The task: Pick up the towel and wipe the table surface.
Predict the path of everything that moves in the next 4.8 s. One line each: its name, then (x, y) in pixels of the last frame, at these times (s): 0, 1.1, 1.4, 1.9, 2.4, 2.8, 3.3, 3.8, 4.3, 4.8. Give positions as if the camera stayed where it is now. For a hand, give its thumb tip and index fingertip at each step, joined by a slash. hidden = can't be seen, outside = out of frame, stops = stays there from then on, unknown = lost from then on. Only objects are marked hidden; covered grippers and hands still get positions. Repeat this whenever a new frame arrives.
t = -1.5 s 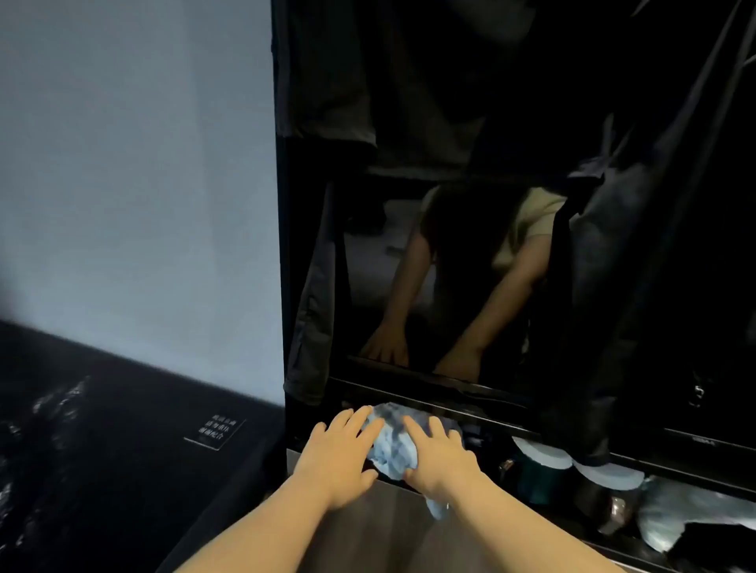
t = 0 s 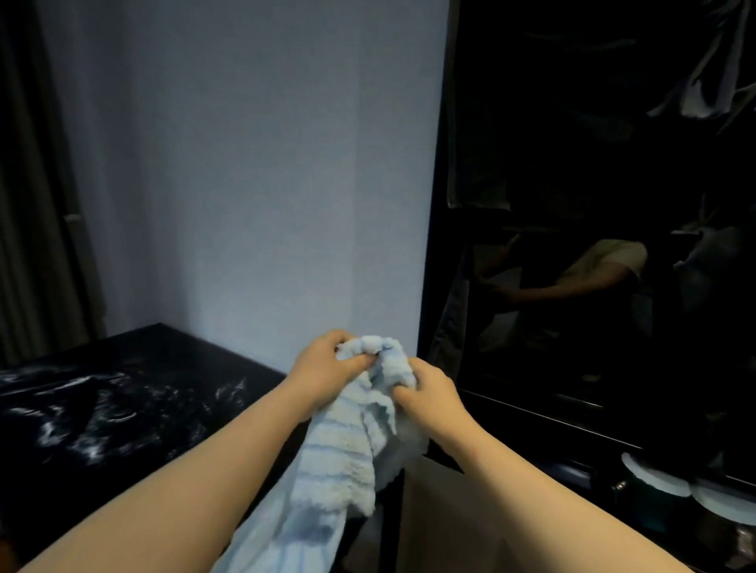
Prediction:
light blue striped towel: (343, 449) (269, 422) (275, 416) (305, 362) (331, 448) (350, 432) (367, 440) (362, 452) (355, 456) (349, 455)
left hand: (373, 353)/(363, 348) (243, 343)/(250, 336) (249, 335)/(269, 328) (244, 369)/(234, 365) (261, 436)/(260, 423) (287, 450)/(289, 424) (306, 459)/(296, 428) (301, 457)/(295, 434) (293, 472)/(294, 447) (262, 487)/(266, 459)
right hand: (394, 385)/(385, 372) (296, 360)/(287, 363) (316, 365)/(270, 397) (311, 336)/(318, 335) (288, 460)/(300, 436) (338, 413)/(349, 403) (346, 439)/(354, 436) (341, 466)/(347, 450) (338, 464)/(340, 449) (331, 461)/(334, 457)

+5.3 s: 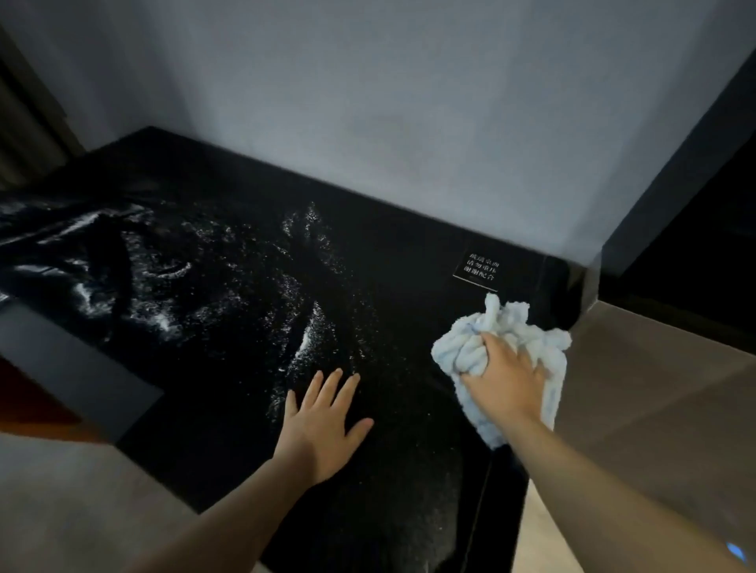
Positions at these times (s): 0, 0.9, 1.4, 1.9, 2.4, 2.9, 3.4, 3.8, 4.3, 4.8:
light blue striped towel: (500, 364) (469, 427) (455, 475) (417, 507) (420, 552) (443, 519) (429, 473) (481, 442) (479, 395) (439, 390)
left hand: (369, 414)/(354, 367) (354, 410)/(352, 373) (355, 417)/(352, 379) (283, 432)/(298, 382) (246, 421)/(256, 376) (246, 411)/(264, 377) (272, 402)/(278, 353) (280, 365)/(286, 338) (260, 360)/(273, 344) (251, 357)/(263, 348)
right hand: (466, 357)/(468, 344) (427, 440)/(429, 410) (417, 535)/(412, 467) (373, 494)/(393, 455) (389, 501)/(425, 469) (398, 468)/(453, 442) (378, 442)/(416, 414) (446, 413)/(484, 390) (436, 373)/(471, 347) (389, 379)/(394, 369)

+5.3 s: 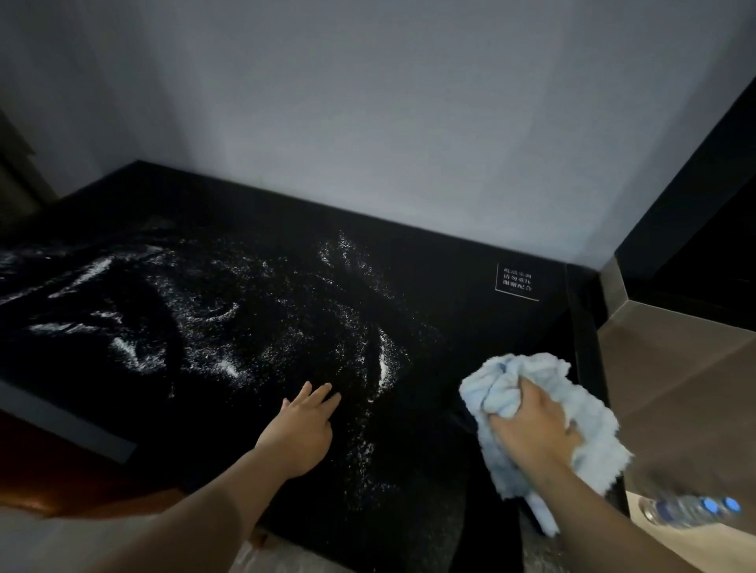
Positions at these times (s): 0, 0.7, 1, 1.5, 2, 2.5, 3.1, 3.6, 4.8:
light blue striped towel: (543, 425) (425, 486) (555, 477) (526, 466) (448, 500) (419, 530) (355, 517) (323, 513) (447, 505)
left hand: (327, 419)/(333, 393) (324, 445)/(335, 407) (322, 449)/(335, 409) (304, 443)/(326, 408) (242, 448)/(265, 408) (205, 446)/(257, 412) (197, 460)/(243, 420) (192, 462)/(236, 424) (249, 406)/(279, 367)
right hand: (494, 407)/(510, 379) (372, 497)/(392, 431) (502, 449)/(541, 413) (466, 436)/(501, 395) (406, 467)/(440, 435) (384, 487)/(419, 454) (297, 484)/(334, 441) (270, 491)/(301, 446) (394, 464)/(432, 434)

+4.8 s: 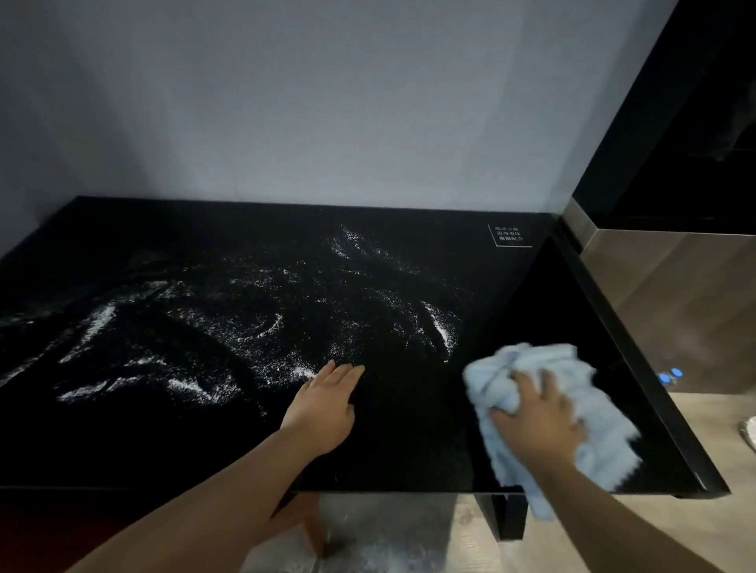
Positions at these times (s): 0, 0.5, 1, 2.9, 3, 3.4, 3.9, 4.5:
light blue striped towel: (549, 416) (560, 357) (513, 291) hidden (489, 257) (490, 237) (516, 233) (497, 229)
left hand: (349, 397)/(361, 354) (388, 355)/(384, 317) (392, 317)/(369, 292) (370, 272)/(361, 265) (370, 272)/(363, 269) (377, 259)/(367, 251) (377, 259)/(365, 260) (368, 262)/(370, 263)
right hand: (492, 402)/(511, 369) (505, 342)/(538, 311) (476, 296)/(477, 269) unknown

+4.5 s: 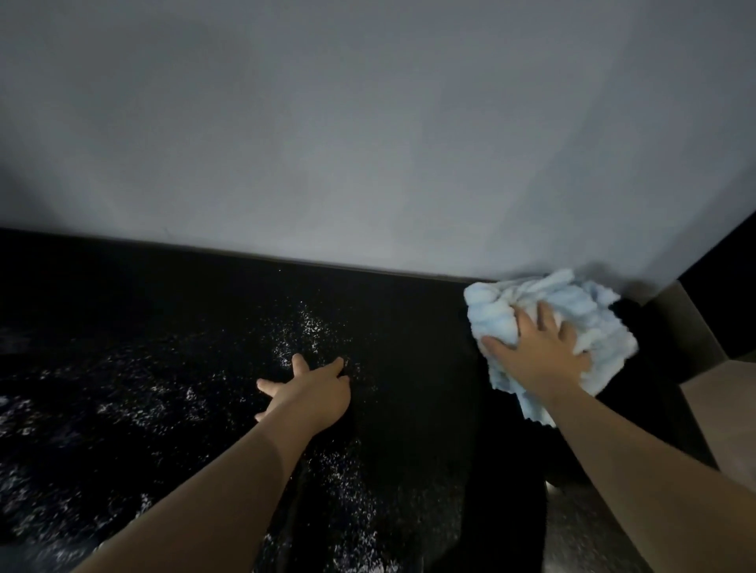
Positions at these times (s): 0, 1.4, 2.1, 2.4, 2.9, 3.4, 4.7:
light blue striped towel: (547, 340) (417, 418) (363, 374) (439, 298) (362, 299) (327, 344) (333, 323)
left hand: (328, 379)/(340, 366) (281, 404)/(285, 364) (253, 356)/(254, 335) (242, 354)/(252, 323) (242, 350)/(254, 329) (236, 344)/(249, 323) (224, 350)/(239, 322)
right hand: (484, 333)/(513, 305) (376, 411)/(377, 367) (329, 378)/(323, 346) (385, 285)/(418, 259) (332, 288)/(341, 253) (278, 351)/(281, 326) (300, 335)/(295, 305)

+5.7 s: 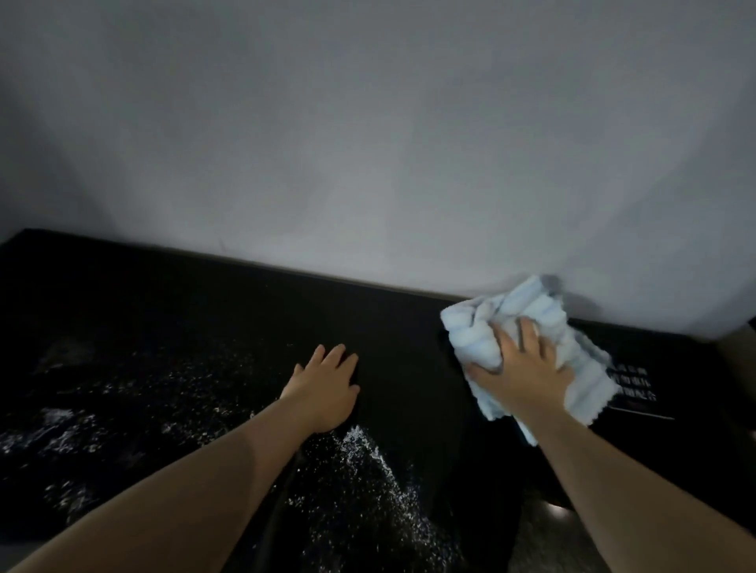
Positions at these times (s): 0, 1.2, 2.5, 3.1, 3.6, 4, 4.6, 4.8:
light blue striped towel: (528, 354) (454, 480) outside outside outside outside outside outside
left hand: (355, 379)/(355, 347) (348, 441)/(353, 407) (357, 548)/(354, 492) outside/(363, 527) outside/(369, 569) outside outside/(290, 561) outside/(278, 544)
right hand: (465, 364)/(488, 323) (411, 510)/(400, 468) outside outside outside outside outside outside

